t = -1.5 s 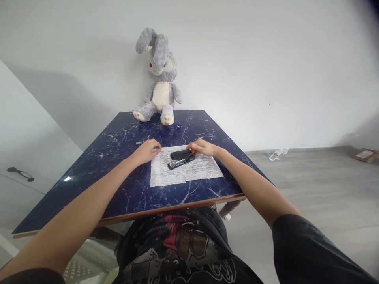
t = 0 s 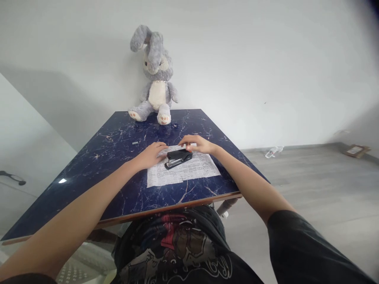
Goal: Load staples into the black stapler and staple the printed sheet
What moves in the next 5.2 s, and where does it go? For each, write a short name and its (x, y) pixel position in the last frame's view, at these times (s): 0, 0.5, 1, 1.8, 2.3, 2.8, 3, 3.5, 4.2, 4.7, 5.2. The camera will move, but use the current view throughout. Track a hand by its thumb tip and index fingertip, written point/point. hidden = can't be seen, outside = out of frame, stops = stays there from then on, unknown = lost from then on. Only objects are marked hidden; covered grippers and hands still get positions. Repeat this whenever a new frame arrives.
black stapler: (178, 159) (193, 134) (190, 139) (194, 132) (201, 135) (195, 139) (195, 140) (192, 144) (191, 146) (190, 143) (193, 149)
printed paper sheet: (181, 167) (180, 164) (176, 164) (149, 166) stops
left hand: (166, 156)/(170, 151) (162, 150)/(164, 149) (161, 151)/(161, 143) (170, 163)/(175, 154) (176, 166)/(181, 162) (179, 171)/(188, 160) (177, 168)/(184, 160) (173, 169)/(183, 158) (174, 165)/(181, 157) (174, 167)/(184, 159) (173, 168)/(181, 162)
right hand: (185, 150)/(179, 148) (192, 138)/(195, 135) (189, 142)/(192, 138) (192, 132)/(195, 134) (198, 130)/(199, 132) (190, 137)/(192, 136) (189, 138)/(191, 136) (188, 143)/(189, 138) (187, 144)/(187, 140) (189, 142)/(185, 131) (192, 147)/(183, 140)

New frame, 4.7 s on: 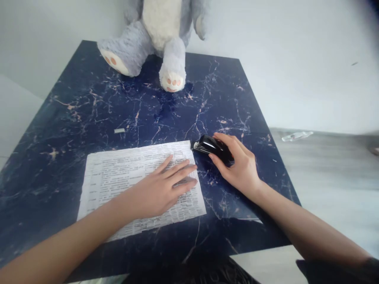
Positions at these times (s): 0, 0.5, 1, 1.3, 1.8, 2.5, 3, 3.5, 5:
black stapler: (213, 148) (215, 165) (212, 176) (205, 173) (204, 175) (231, 142) (208, 157) (197, 176) (211, 155)
printed paper sheet: (141, 188) (141, 188) (141, 188) (141, 188) (141, 188) (141, 188) (173, 190) (170, 197) (170, 197)
left hand: (180, 194)/(199, 184) (180, 195)/(193, 188) (183, 197)/(201, 185) (182, 194)/(200, 183) (183, 194)/(199, 187) (190, 210)/(204, 186) (197, 241)/(216, 212) (133, 144)/(150, 145) (142, 147)/(146, 141)
right hand: (214, 156)/(212, 135) (218, 169)/(205, 155) (211, 185)/(199, 166) (211, 180)/(199, 168) (209, 178)/(192, 168) (233, 149)/(237, 118) (207, 164)/(213, 144) (214, 177)/(195, 164) (211, 164)/(208, 146)

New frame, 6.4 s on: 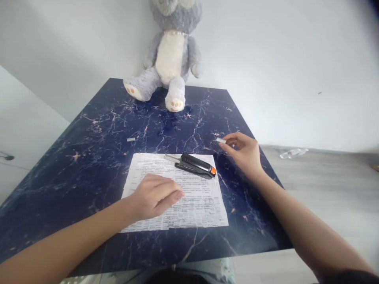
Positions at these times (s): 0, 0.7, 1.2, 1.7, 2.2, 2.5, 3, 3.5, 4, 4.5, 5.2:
black stapler: (195, 166) (195, 166) (195, 168) (194, 166) (195, 165) (194, 164) (193, 170) (193, 169) (196, 170) (187, 182) (219, 179)
strip of staples: (131, 140) (131, 140) hidden hidden hidden (167, 157) (168, 167) hidden hidden hidden hidden
left hand: (181, 192)/(180, 198) (174, 181)/(172, 190) (134, 143)/(139, 140) (140, 139)/(143, 143) (160, 150)/(170, 146) (170, 159)/(176, 153) (175, 169)/(177, 168) (175, 170)/(177, 171) (166, 171)/(176, 169) (176, 186)/(177, 168) (152, 142)/(158, 150)
right hand: (222, 144)/(223, 141) (221, 141)/(223, 135) (212, 168)/(207, 165) (199, 174)/(191, 162) (198, 171)/(192, 157) (197, 171)/(192, 157) (194, 178)/(189, 163) (194, 177)/(189, 162) (197, 175)/(191, 164) (189, 193)/(179, 178) (207, 161)/(202, 143)

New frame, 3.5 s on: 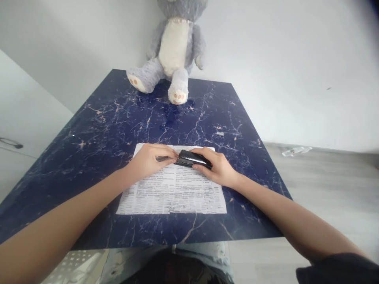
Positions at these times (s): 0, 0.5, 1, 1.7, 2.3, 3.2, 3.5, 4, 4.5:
black stapler: (194, 160) (196, 161) (187, 172) (218, 171) (138, 166) (189, 170) (212, 137) (216, 144) (212, 154)
printed paper sheet: (172, 180) (172, 180) (172, 180) (172, 180) (121, 188) (176, 179) (172, 173) (165, 168) (157, 169)
left hand: (176, 160)/(178, 161) (168, 160)/(177, 159) (177, 174)/(178, 158) (155, 131)/(161, 140) (52, 88)/(74, 102) (167, 148)/(168, 149) (161, 146)/(166, 147) (152, 141)/(155, 138) (152, 141)/(156, 134)
right hand: (195, 167)/(190, 153) (198, 165)/(192, 154) (190, 181)/(180, 166) (208, 153)/(204, 135) (125, 149)/(122, 129) (189, 181)/(181, 161) (213, 141)/(211, 132) (219, 147)/(214, 143) (215, 157)/(206, 154)

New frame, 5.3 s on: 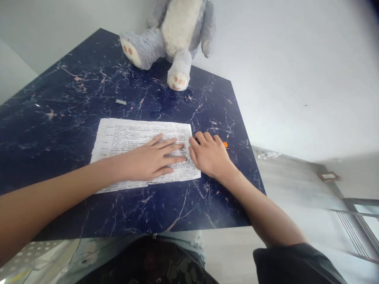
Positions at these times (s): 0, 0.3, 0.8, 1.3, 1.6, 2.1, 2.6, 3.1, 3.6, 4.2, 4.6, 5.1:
black stapler: (209, 144) (208, 148) (197, 132) (176, 147) (175, 146) (172, 132) (178, 142) stops
strip of staples: hidden hidden hidden hidden hidden hidden hidden hidden (195, 131) (213, 121) (215, 119) (215, 119)
strip of staples: (121, 102) (121, 102) (121, 102) (121, 102) (121, 102) (121, 102) (121, 102) (121, 102) (121, 102) (133, 105) (142, 108) (149, 132)
left hand: (176, 172)/(185, 163) (172, 171)/(185, 162) (176, 164)/(179, 160) (147, 113)/(158, 120) (150, 114)/(160, 122) (161, 119)/(168, 125) (148, 119)/(157, 108) (172, 166)/(189, 151) (145, 123)/(156, 117) (121, 107)/(127, 109) (143, 110)/(141, 108) (159, 138)/(157, 140)
right hand: (189, 147)/(191, 147) (198, 154)/(196, 146) (195, 137)/(202, 136) (193, 155)/(178, 139) (187, 158)/(175, 137) (184, 147)/(169, 138) (178, 149)/(177, 135) (183, 163)/(176, 167) (199, 141)/(194, 140) (218, 120)/(215, 117) (180, 152)/(178, 134) (181, 148)/(176, 134)

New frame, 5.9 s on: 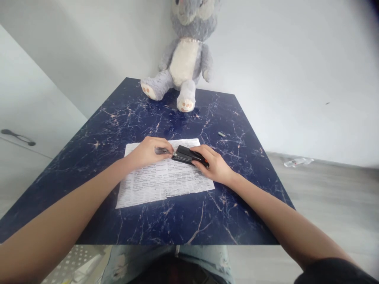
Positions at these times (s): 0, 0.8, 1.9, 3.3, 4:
black stapler: (190, 156) (187, 163) (209, 163) (231, 149) (230, 166)
printed paper sheet: (165, 172) (166, 176) (185, 180) (178, 177) (177, 174)
left hand: (173, 155)/(173, 156) (178, 165)/(178, 155) (127, 108)/(136, 118) (174, 151)/(174, 153) (170, 149)/(171, 149)
right hand: (195, 162)/(190, 151) (191, 166)/(185, 157) (191, 146)/(184, 134) (229, 152)/(232, 151) (224, 168)/(220, 165)

